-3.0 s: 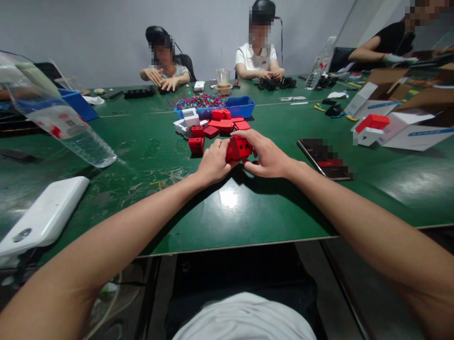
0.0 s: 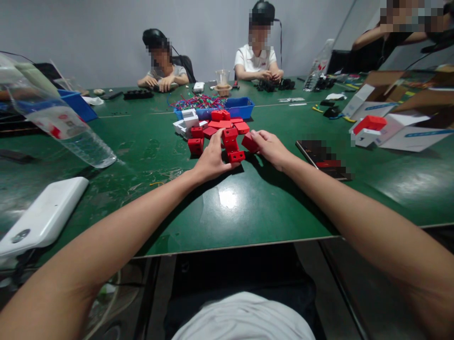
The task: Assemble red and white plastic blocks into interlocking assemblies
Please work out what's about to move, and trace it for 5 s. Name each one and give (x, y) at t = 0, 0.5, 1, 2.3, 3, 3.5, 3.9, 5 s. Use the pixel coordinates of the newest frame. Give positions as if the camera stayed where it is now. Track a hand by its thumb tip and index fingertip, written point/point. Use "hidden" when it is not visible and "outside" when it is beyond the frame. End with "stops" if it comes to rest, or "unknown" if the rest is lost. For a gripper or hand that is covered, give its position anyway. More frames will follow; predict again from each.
right hand: (250, 131)/(249, 140) (251, 153)/(249, 140) (251, 153)/(251, 139) (251, 150)/(251, 139) (249, 145)/(250, 134) (246, 145)/(252, 139) (249, 145)/(253, 135) (253, 149)/(252, 137)

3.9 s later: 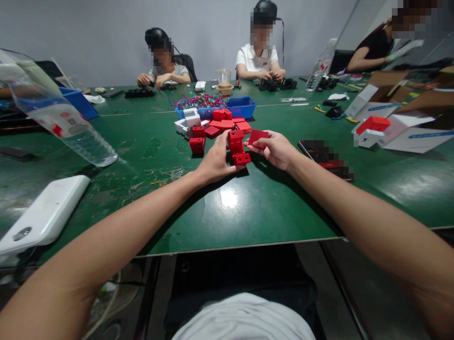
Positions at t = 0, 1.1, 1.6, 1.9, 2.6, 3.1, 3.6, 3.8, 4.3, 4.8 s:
right hand: (252, 145)/(256, 135) (255, 149)/(254, 136) (252, 146)/(255, 136) (252, 147)/(254, 135) (250, 139)/(253, 135) (257, 130)/(252, 136) (253, 141)/(255, 133) (250, 144)/(254, 133) (251, 149)/(252, 131) (255, 132)/(252, 135)

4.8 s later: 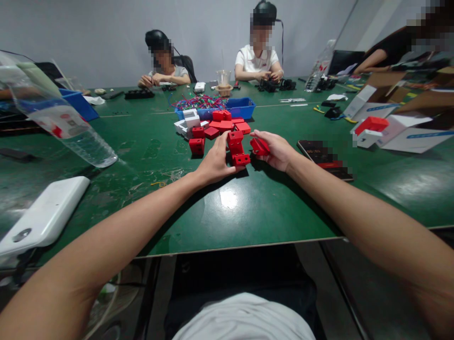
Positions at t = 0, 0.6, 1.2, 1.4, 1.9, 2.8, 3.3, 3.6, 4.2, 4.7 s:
right hand: (254, 132)/(251, 136) (246, 147)/(251, 135) (246, 150)/(248, 140) (246, 149)/(251, 141) (246, 149)/(253, 141) (252, 155)/(252, 143) (244, 148)/(249, 142) (243, 147)/(245, 142) (250, 154)/(245, 141) (244, 151)/(245, 142)

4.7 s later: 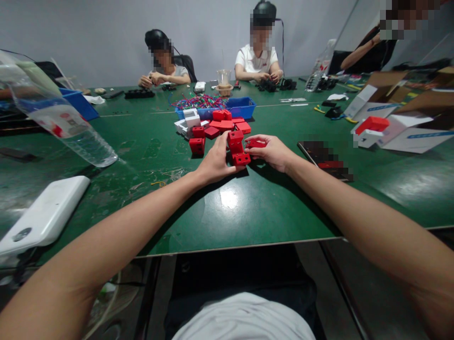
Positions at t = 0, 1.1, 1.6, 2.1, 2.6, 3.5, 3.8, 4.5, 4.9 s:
red plastic block: (255, 145) (256, 145) (256, 146) (263, 149) (258, 150) (257, 164) (257, 164) (253, 154) (250, 148)
right hand: (244, 151)/(245, 142) (247, 134)/(251, 137) (250, 139)/(253, 137) (257, 130)/(253, 137) (255, 129)/(254, 137) (253, 164)/(248, 150) (251, 158)/(249, 146) (254, 164)/(254, 152) (250, 157)/(253, 148)

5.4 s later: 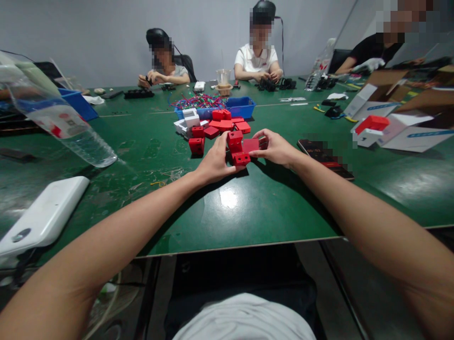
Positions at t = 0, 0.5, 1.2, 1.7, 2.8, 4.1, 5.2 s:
right hand: (248, 155)/(253, 141) (248, 151)/(252, 148) (252, 150)/(250, 140) (254, 153)/(255, 140) (254, 136)/(251, 139) (251, 145)/(252, 137) (250, 143)/(253, 136)

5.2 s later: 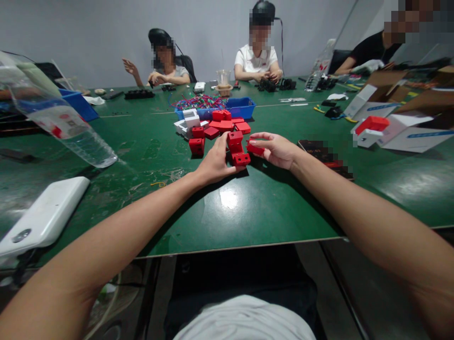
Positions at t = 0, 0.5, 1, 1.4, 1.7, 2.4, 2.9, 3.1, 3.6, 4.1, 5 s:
red plastic block: (256, 148) (255, 142) (257, 143) (257, 139) (257, 142) (251, 141) (250, 145) (253, 142) (256, 142) (252, 140) (250, 140)
right hand: (250, 144)/(253, 136) (247, 148)/(250, 140) (248, 151)/(259, 142) (246, 146)/(253, 140) (247, 153)/(253, 144) (257, 148)/(252, 139) (252, 146)/(250, 139) (253, 140)/(252, 136) (244, 144)/(250, 139) (251, 124)/(249, 140) (249, 149)/(241, 128)

